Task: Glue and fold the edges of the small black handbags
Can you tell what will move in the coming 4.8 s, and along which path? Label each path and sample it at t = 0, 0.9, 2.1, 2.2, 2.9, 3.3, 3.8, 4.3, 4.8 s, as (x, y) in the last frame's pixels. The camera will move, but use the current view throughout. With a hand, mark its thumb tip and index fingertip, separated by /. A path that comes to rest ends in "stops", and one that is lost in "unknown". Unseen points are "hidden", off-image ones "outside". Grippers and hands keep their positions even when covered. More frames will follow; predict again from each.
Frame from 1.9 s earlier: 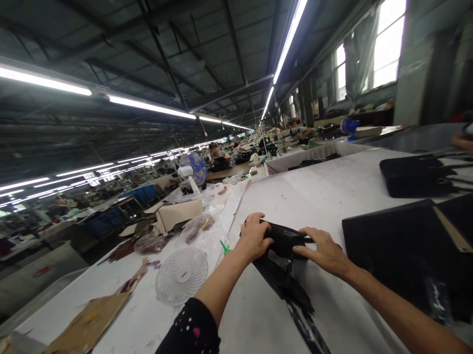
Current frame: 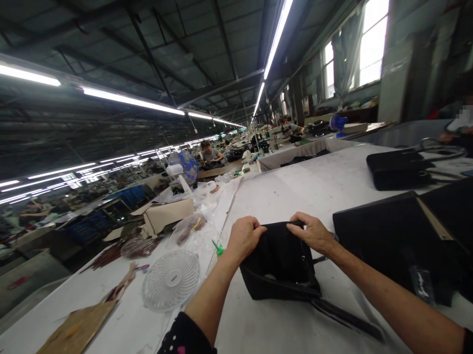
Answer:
small black handbag with straps: (279, 263) (277, 264) (276, 266) (274, 263) (274, 264) (274, 265) (284, 272) (284, 275) (280, 280)
left hand: (265, 229)/(262, 234) (260, 236)/(257, 232) (253, 243)/(247, 226) (245, 245)/(241, 231) (246, 232)/(246, 234) (247, 232)/(244, 234) (243, 243)/(244, 238) (244, 238)/(243, 238) (243, 237)/(244, 238)
right hand: (288, 225)/(291, 228) (272, 225)/(273, 227) (264, 227)/(264, 228) (264, 226)/(265, 227) (265, 225)/(267, 227) (252, 231)/(251, 231) (266, 232)/(268, 235) (257, 232)/(254, 228) (254, 233)/(251, 233)

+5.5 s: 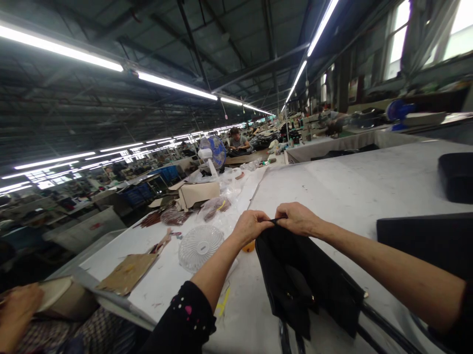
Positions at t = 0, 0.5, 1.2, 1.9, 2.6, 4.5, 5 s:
small black handbag with straps: (305, 275) (306, 277) (299, 277) (294, 275) (299, 275) (280, 268) (297, 264)
left hand: (273, 225)/(272, 225) (276, 224)/(275, 227) (247, 215)/(266, 220) (272, 233)/(277, 232) (291, 226)/(286, 233) (243, 244)/(241, 227) (259, 263)/(256, 234)
right hand: (280, 222)/(278, 223) (282, 223)/(277, 224) (271, 230)/(272, 228) (298, 220)/(303, 224) (298, 224)/(296, 224) unknown

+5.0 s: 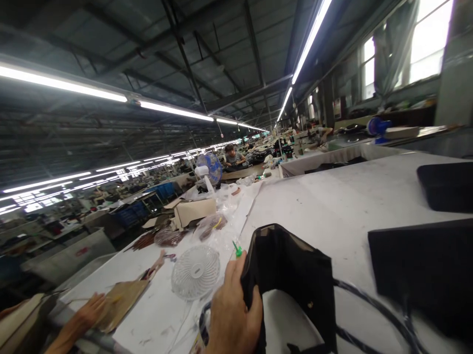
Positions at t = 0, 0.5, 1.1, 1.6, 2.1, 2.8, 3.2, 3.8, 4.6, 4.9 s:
small black handbag with straps: (290, 283) (287, 302) (286, 310) (287, 307) (287, 307) (288, 307) (290, 307) (292, 304) stops
left hand: (252, 285)/(249, 254) (257, 305)/(258, 281) (242, 287)/(245, 277) (243, 280)/(245, 271) (243, 281)/(245, 272) (243, 278)/(243, 281) (240, 275)/(244, 280) (242, 268)/(246, 269) (258, 257)/(254, 258) (260, 251)/(256, 258)

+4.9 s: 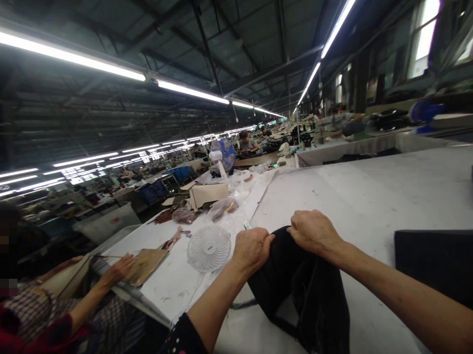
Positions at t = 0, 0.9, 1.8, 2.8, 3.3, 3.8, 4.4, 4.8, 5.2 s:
small black handbag with straps: (302, 287) (299, 282) (301, 281) (306, 268) (307, 258) (313, 254) (310, 253) stops
left hand: (272, 236)/(267, 243) (288, 230)/(289, 230) (290, 223)/(289, 226) (286, 223)/(288, 216) (289, 215)/(286, 219) (289, 211)/(285, 217) (302, 227)/(303, 219) (321, 229)/(324, 222) (335, 252)/(331, 252)
right hand: (292, 226)/(297, 231) (301, 214)/(304, 211) (319, 216)/(320, 221) (331, 251)/(333, 231) (333, 232)/(339, 223) (335, 222)/(342, 222) (340, 239)/(339, 214) (336, 241)/(335, 216) (333, 239)/(332, 214)

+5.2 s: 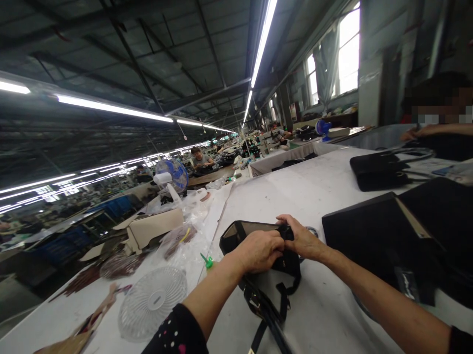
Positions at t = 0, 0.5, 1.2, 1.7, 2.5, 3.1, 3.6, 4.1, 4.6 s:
left hand: (283, 256)/(280, 257) (268, 239)/(267, 237) (269, 244)/(269, 245) (263, 243)/(264, 243) (249, 250)/(248, 243) (257, 254)/(257, 255) (242, 237)/(246, 236) (253, 232)/(251, 235) (250, 226)/(247, 229)
right hand: (282, 243)/(277, 219) (282, 244)/(278, 222) (283, 242)/(279, 227) (283, 238)/(280, 226) (279, 240)/(278, 234) (275, 232)/(274, 224) (275, 229)/(277, 227) (274, 227)/(275, 225) (273, 226)/(273, 227)

